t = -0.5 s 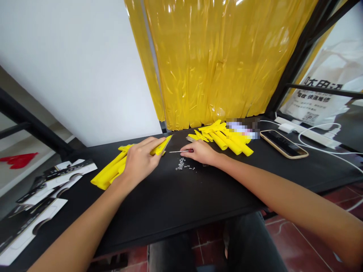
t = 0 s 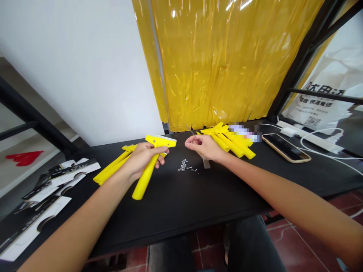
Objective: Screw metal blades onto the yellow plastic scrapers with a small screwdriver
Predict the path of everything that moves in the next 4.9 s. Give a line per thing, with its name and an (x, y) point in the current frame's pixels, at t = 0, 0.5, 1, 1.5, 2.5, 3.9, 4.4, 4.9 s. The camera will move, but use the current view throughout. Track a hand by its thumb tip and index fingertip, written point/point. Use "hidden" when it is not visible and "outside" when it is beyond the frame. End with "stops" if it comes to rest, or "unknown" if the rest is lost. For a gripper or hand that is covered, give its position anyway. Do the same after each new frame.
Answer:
yellow scraper with fitted blade: (150, 165) (158, 174) (158, 176) (160, 173) (160, 175) (161, 176) (159, 171) (159, 172)
small screwdriver: (196, 137) (191, 141) (192, 137) (193, 134) (184, 146) (187, 145) (192, 138) (189, 144)
left hand: (169, 148)/(168, 152) (178, 156)/(178, 159) (179, 157)/(182, 157) (178, 157)/(179, 157) (181, 159)/(182, 160) (184, 162)/(184, 168) (177, 154)/(177, 160) (177, 155)/(177, 160)
right hand: (186, 146)/(186, 147) (180, 154)/(178, 154) (181, 157)/(178, 158) (187, 140)/(188, 147) (183, 156)/(181, 154) (180, 162)/(188, 156) (192, 136)/(194, 134) (189, 142)/(191, 142)

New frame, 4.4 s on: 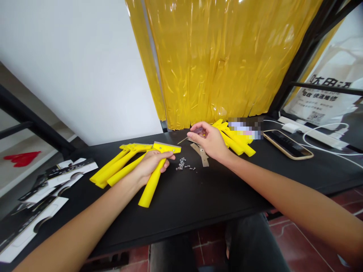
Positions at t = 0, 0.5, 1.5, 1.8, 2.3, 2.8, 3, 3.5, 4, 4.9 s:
yellow scraper with fitted blade: (157, 171) (156, 172) (150, 167) (148, 164) (145, 162) (146, 162) (145, 160) stops
small screwdriver: (189, 137) (186, 143) (185, 140) (182, 142) stops
left hand: (175, 153)/(174, 160) (175, 154)/(175, 159) (168, 148)/(167, 154) (164, 146)/(158, 157) (160, 143)/(155, 155) (161, 144)/(157, 155) (159, 143)/(154, 154) (158, 143)/(154, 151) (160, 144)/(157, 147) (163, 146)/(157, 135)
right hand: (189, 134)/(192, 132) (186, 141)/(188, 141) (186, 140)/(190, 142) (188, 139)/(192, 148) (183, 147)/(187, 147) (187, 141)/(187, 140) (185, 146)/(185, 140) (184, 145)/(187, 141) (185, 145)/(186, 149) (184, 145)/(186, 150)

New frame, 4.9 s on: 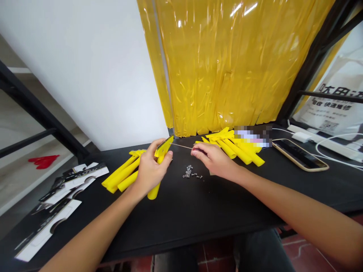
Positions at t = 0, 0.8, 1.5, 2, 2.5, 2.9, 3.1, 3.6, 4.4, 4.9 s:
yellow scraper with fitted blade: (158, 165) (157, 165) (157, 165) (159, 168) (159, 169) (159, 168) (156, 166) (155, 172) (147, 170) (147, 171)
small screwdriver: (189, 148) (189, 149) (190, 147) (190, 149) (190, 151) (191, 153) (190, 153) (232, 133) (235, 120) (197, 147)
yellow plastic scraper handle: hidden hidden hidden hidden hidden hidden hidden (239, 149) (234, 137) (190, 163)
left hand: (172, 153)/(167, 142) (172, 154)/(167, 142) (173, 155)/(168, 142) (176, 154)/(172, 144) (175, 154)/(172, 155) (174, 154)/(172, 160) (172, 152)/(166, 159) (172, 162)/(166, 149) (163, 160)/(162, 153) (183, 154)/(187, 152)
right hand: (193, 152)/(194, 157) (194, 149)/(196, 157) (192, 151)/(195, 149) (193, 151)/(196, 153) (192, 149)/(197, 160) (193, 153)/(198, 160) (192, 152)/(196, 161) (226, 136)/(233, 138) (225, 125)/(232, 130) (189, 150)/(200, 159)

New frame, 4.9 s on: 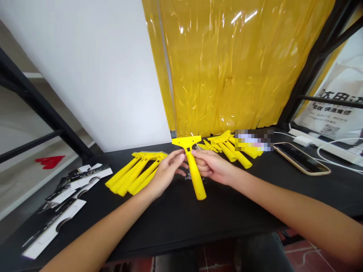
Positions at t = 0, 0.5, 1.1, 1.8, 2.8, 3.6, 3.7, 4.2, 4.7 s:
small screwdriver: (200, 150) (211, 144) (207, 151) (215, 158) (208, 140) (200, 149) (198, 151) (193, 158) (198, 155)
yellow plastic scraper handle: (192, 165) (165, 172) (166, 172) (167, 173) (170, 178) (173, 195) (173, 195) (170, 197) (169, 191)
metal scraper blade: (213, 167) (213, 167) (213, 167) (212, 165) (203, 157) (196, 168) (196, 169) (195, 172) (195, 158)
left hand: (186, 156)/(189, 154) (172, 152)/(172, 158) (177, 153)/(176, 159) (178, 154)/(176, 162) (185, 159)/(183, 170) (198, 174)/(190, 185) (198, 174)/(191, 185) (196, 174)/(188, 187) (193, 169)/(183, 183)
right hand: (192, 152)/(202, 162) (206, 148)/(209, 152) (209, 155)/(213, 157) (213, 170)/(215, 157) (198, 151)/(200, 151) (189, 161)/(185, 154) (188, 163)/(185, 156) (188, 166)/(185, 163) (193, 159)/(197, 161)

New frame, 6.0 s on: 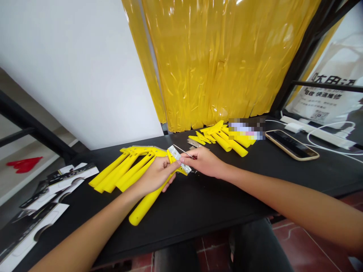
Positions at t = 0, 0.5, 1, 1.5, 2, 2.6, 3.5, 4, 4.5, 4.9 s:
small screwdriver: (184, 152) (184, 157) (205, 139) hidden hidden (201, 137) (184, 151) (184, 152) stops
yellow plastic scraper handle: (157, 188) (155, 187) (154, 181) (155, 182) (155, 182) (154, 183) stops
metal scraper blade: (179, 159) (179, 161) (173, 155) (174, 155) (174, 156) (174, 156) (176, 155) stops
small yellow clamp plate: hidden hidden hidden hidden (200, 138) (191, 134) (177, 156) (178, 159) stops
left hand: (184, 163)/(173, 182) (180, 161)/(171, 181) (173, 153)/(166, 173) (175, 154)/(167, 173) (175, 155)/(167, 174) (175, 154)/(168, 173) (172, 158)/(168, 169) (177, 156)/(170, 174) (179, 163)/(169, 180) (180, 163)/(172, 178)
right hand: (180, 160)/(190, 169) (179, 161)/(182, 167) (202, 143)/(207, 144) (204, 141)/(204, 142) (201, 141)/(202, 141) (195, 138)/(197, 138) (179, 158)/(183, 159) (178, 161)/(184, 162) (176, 163)/(184, 162) (176, 165)/(185, 163)

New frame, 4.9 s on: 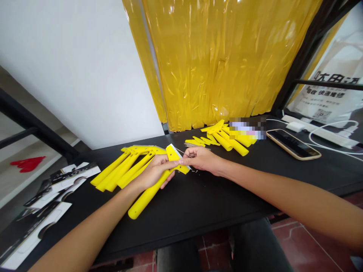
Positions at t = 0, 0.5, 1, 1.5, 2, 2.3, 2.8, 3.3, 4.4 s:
small screwdriver: (185, 153) (194, 140) (192, 158) (192, 144) (189, 147) (192, 145) (188, 153) stops
small yellow clamp plate: (178, 160) (171, 154) (171, 154) (171, 154) (174, 156) (172, 153) (173, 161) stops
left hand: (181, 162)/(172, 177) (173, 152)/(167, 167) (174, 154)/(166, 166) (174, 153)/(168, 164) (177, 156)/(172, 173) (174, 154)/(169, 169) (176, 163)/(169, 171) (176, 164)/(170, 172) (178, 164)/(171, 174)
right hand: (177, 164)/(186, 162) (189, 154)/(190, 154) (197, 173)/(194, 171) (188, 157)/(187, 159) (182, 164)/(181, 162) (187, 156)/(186, 156) (189, 163)/(184, 161) (188, 162)/(187, 163) (188, 162)/(188, 162)

